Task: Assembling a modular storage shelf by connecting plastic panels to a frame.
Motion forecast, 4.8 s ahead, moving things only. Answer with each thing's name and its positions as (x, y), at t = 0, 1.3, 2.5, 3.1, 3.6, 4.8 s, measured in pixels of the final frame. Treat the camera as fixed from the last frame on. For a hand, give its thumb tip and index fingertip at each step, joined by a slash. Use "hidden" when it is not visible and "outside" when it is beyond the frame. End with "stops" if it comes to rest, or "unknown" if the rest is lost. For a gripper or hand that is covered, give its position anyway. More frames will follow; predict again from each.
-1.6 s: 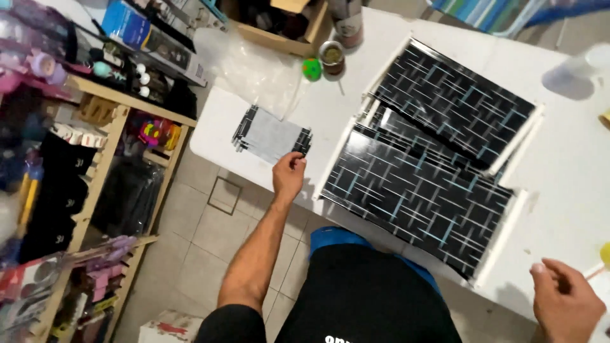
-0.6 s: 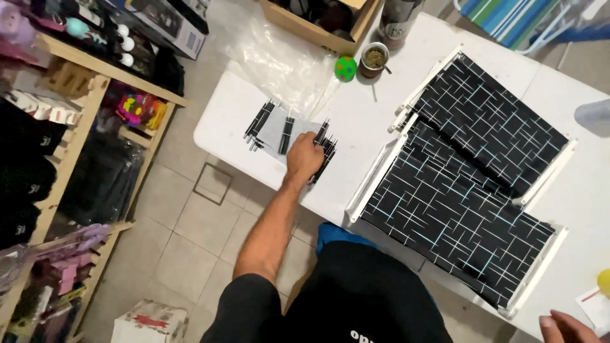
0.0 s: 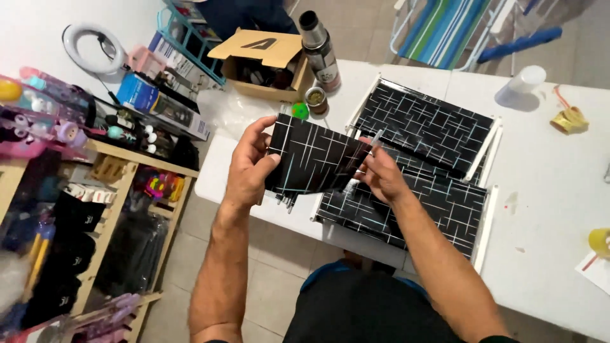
small black patterned side panel with rods: (316, 157) (498, 191) (512, 211) (510, 215) (509, 214) (519, 223)
left hand: (277, 155)/(276, 118) (449, 219)/(447, 198) (498, 268)/(474, 239) (491, 269)/(486, 251) (491, 270)/(490, 256) (508, 278)/(512, 278)
right hand: (369, 160)/(367, 142) (542, 154)/(548, 138) (514, 168)/(515, 161) (515, 170)/(516, 158) (515, 169)/(511, 164) (531, 173)/(517, 166)

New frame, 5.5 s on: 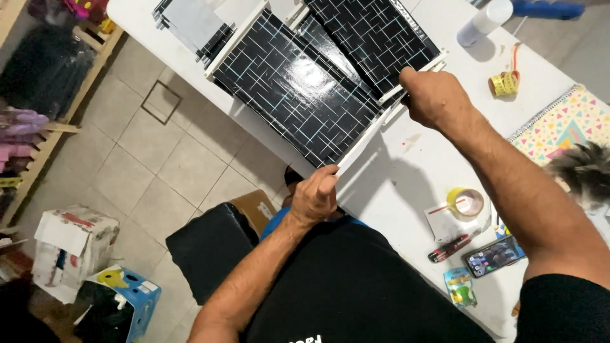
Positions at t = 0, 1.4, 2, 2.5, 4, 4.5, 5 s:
small black patterned side panel with rods: (372, 135) (370, 133) (371, 122) stops
small black patterned side panel with rods: (193, 23) (193, 23) (193, 23) (193, 23) (202, 29) (196, 23) outside
left hand: (337, 182)/(337, 184) (326, 179)/(337, 158) (241, 144)/(262, 137) (197, 100)/(213, 99) outside outside outside
right hand: (413, 100)/(409, 91) (420, 72)/(393, 88) (476, 165)/(494, 149) unknown

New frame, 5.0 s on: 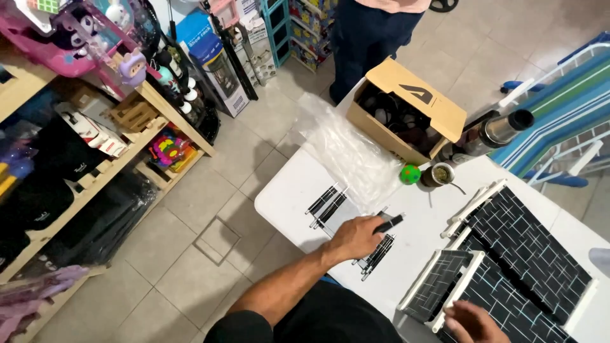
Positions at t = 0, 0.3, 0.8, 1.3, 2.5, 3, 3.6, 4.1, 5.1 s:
small black patterned side panel with rods: (367, 224) (432, 235) (440, 266) (473, 269) (491, 270) (479, 276) (479, 279) (478, 279) (490, 288)
left hand: (381, 234)/(383, 227) (437, 268)/(444, 250) (426, 251)/(420, 251) (442, 251)/(465, 206) (496, 319)/(491, 289) (471, 324)/(469, 306) (461, 326)/(466, 317) (458, 323)/(461, 312) (471, 340)/(477, 339)
right hand: (445, 324)/(451, 304) (432, 263)/(431, 255) (471, 290)/(458, 276) (522, 300)/(586, 283) (525, 254)/(527, 235) (521, 256)/(521, 248) (512, 253)/(518, 247) (512, 254)/(516, 245) (518, 255)/(523, 247)

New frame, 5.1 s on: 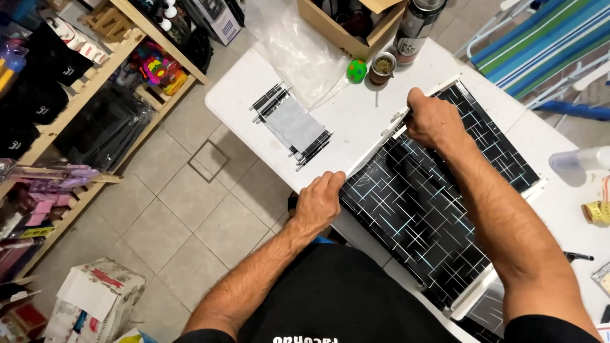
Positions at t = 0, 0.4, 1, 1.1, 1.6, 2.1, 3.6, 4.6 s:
small black patterned side panel with rods: (374, 151) (375, 151) (375, 153) (376, 152) (373, 159) (375, 153) (362, 156) (362, 156)
left hand: (331, 184)/(340, 186) (331, 187)/(340, 190) (352, 191)/(345, 180) (354, 192)/(347, 182) (352, 194)/(349, 182) (341, 184)/(351, 169) (307, 169)/(309, 169) (291, 147)/(294, 150)
right hand: (409, 119)/(416, 111) (409, 122)/(417, 115) (408, 130)/(417, 117) (411, 131)/(416, 121) (399, 122)/(405, 111) (412, 103)/(400, 94) (424, 187)/(421, 180) (353, 199)/(360, 198)

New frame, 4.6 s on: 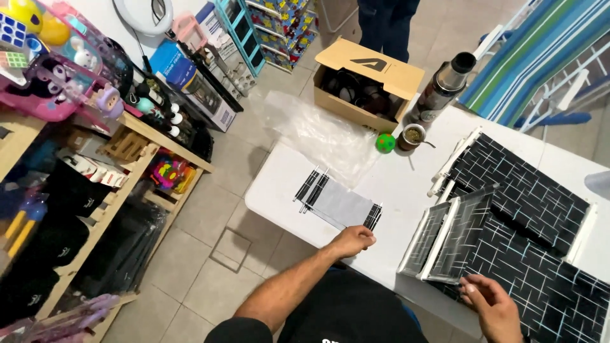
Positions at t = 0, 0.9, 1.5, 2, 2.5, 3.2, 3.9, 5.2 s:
right hand: (470, 284)/(469, 278) (468, 282)/(467, 273) (466, 285)/(464, 275) (466, 286)/(464, 276) (461, 288)/(463, 273) (462, 280)/(462, 270) (461, 283)/(461, 269) (456, 284)/(457, 270)

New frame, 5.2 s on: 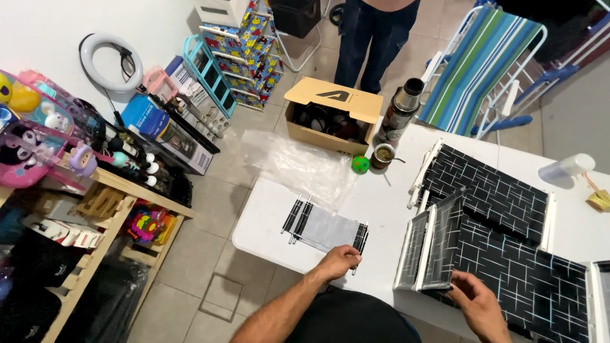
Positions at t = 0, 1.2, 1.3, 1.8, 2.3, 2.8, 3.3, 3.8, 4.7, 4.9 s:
large black patterned shelf panel with white ends: (489, 193) (489, 193) (489, 193) (489, 193) (489, 193) (489, 193) (489, 193) (489, 193) (489, 186) (516, 165)
left hand: (360, 258)/(360, 257) (361, 259)/(360, 259) (361, 259)/(360, 258) (362, 260)/(361, 259) (353, 260)/(354, 263) (362, 264)/(360, 262) (440, 245)/(444, 238) (449, 244)/(446, 240) (401, 269)/(396, 261) (406, 268)/(401, 262)
right hand: (450, 288)/(448, 275) (450, 292)/(452, 277) (451, 291)/(451, 276) (451, 292)/(450, 277) (454, 297)/(456, 285) (456, 318)/(454, 309) outside/(490, 335) (478, 205)/(476, 203) (487, 202)/(477, 184) (510, 160)/(508, 159)

